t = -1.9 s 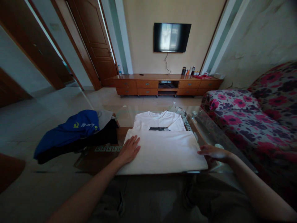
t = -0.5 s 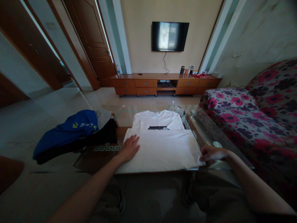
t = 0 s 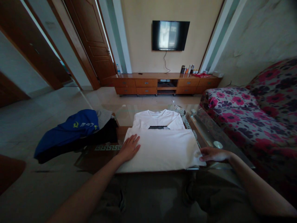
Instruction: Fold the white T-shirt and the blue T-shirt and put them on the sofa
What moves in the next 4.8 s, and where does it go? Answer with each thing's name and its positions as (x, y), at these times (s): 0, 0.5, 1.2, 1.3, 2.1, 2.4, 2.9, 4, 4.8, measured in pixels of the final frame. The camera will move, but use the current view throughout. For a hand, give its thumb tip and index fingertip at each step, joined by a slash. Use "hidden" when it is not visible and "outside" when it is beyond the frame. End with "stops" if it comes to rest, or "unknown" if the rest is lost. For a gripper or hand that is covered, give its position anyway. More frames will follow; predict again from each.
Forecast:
left hand: (139, 146)/(139, 138) (138, 146)/(139, 138) (139, 145)/(139, 135) (139, 146)/(139, 136) (141, 145)/(142, 136) (138, 148)/(139, 138) (157, 149)/(157, 138) (137, 142)/(132, 140) (140, 133)/(135, 126)
right hand: (201, 159)/(199, 161) (202, 161)/(204, 164) (199, 146)/(203, 150) (195, 139)/(196, 136) (182, 146)/(181, 137) (186, 147)/(186, 138) (156, 147)/(156, 137) (183, 140)/(187, 137) (175, 132)/(178, 125)

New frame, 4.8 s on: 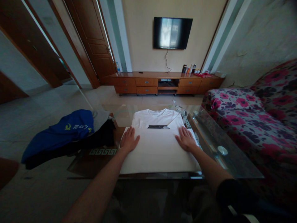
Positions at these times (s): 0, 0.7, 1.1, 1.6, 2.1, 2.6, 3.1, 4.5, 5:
white T-shirt: (159, 141) (158, 142) (159, 141) (157, 144) (157, 143) (159, 146) (160, 153) stops
left hand: (138, 136)/(134, 128) (135, 138)/(126, 130) (133, 125)/(129, 121) (134, 115)/(134, 114) (137, 114)/(137, 113) (127, 129)/(126, 127) (136, 163)/(140, 150) (130, 154)/(131, 155) (126, 145)/(123, 146)
right hand: (177, 136)/(179, 128) (183, 138)/(187, 131) (185, 122)/(188, 120) (178, 117)/(180, 114) (174, 113)/(176, 114) (192, 129)/(193, 128) (182, 161)/(180, 148) (189, 151)/(188, 150) (193, 144)/(196, 147)

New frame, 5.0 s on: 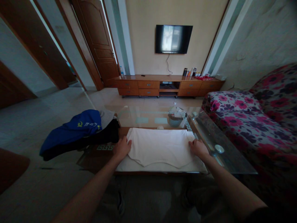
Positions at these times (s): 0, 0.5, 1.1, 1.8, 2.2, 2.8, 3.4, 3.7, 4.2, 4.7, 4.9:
left hand: (130, 141)/(127, 142) (131, 141)/(128, 146) (128, 146)/(124, 150) (158, 138)/(157, 132) (156, 137)/(155, 130) (147, 135)/(141, 128) (141, 135)/(135, 127) (142, 135)/(138, 127) (154, 143)/(154, 134) (161, 150)/(161, 140) (163, 152)/(164, 142)
right hand: (191, 142)/(194, 144) (191, 146)/(195, 150) (192, 147)/(196, 154) (162, 136)/(164, 130) (157, 134)/(159, 129) (169, 134)/(172, 129) (182, 133)/(187, 129) (183, 133)/(190, 128) (169, 139)/(171, 132) (164, 147)/(164, 137) (164, 147)/(165, 138)

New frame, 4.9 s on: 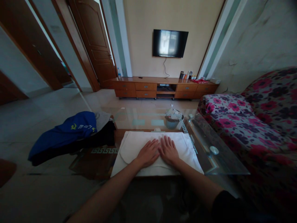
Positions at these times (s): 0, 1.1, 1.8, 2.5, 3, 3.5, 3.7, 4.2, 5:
white T-shirt: (156, 153) (155, 153) (155, 153) (157, 153) (168, 152) (166, 150) (165, 149) stops
left hand: (159, 154)/(160, 144) (131, 148)/(127, 140) (126, 148)/(121, 149) (131, 142)/(131, 141) (157, 148)/(156, 148) (169, 163)/(170, 158) (159, 153)/(154, 147) (143, 140)/(145, 138) (166, 159)/(173, 161)
right hand: (160, 148)/(161, 139) (178, 146)/(179, 138) (178, 143)/(183, 137) (160, 142)/(160, 139) (149, 139)/(147, 141) (150, 136)/(148, 133) (153, 132)/(150, 130) (157, 131)/(156, 127) (178, 137)/(171, 140)

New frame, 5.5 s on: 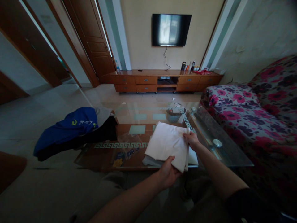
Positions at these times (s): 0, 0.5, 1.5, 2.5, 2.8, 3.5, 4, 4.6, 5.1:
white T-shirt: (168, 146) (170, 144) (170, 145) (169, 146) (171, 145) (171, 146) (166, 144) (163, 141) (162, 140)
left hand: (174, 157)/(181, 158) (179, 162)/(188, 164) (178, 164)/(180, 167) (146, 156)/(144, 155) (147, 146)/(146, 143) (149, 133)/(149, 137) (146, 123)/(145, 129) (148, 151)/(147, 153) (156, 151)/(158, 142)

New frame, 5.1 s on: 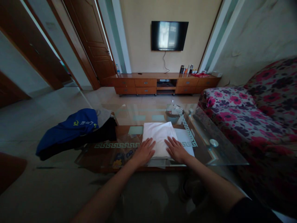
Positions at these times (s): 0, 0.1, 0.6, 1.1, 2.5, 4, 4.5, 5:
white T-shirt: (160, 140) (159, 142) (158, 146) (159, 146) hidden hidden hidden hidden
left hand: (154, 150)/(156, 142) (154, 156)/(156, 146) (154, 139)/(155, 131) (157, 136)/(153, 127) (141, 142)/(142, 137) (146, 147)/(148, 141) (140, 138)/(141, 132) (98, 128)/(93, 126)
right hand: (168, 148)/(166, 139) (167, 153)/(166, 144) (159, 139)/(161, 130) (161, 132)/(165, 126) unknown

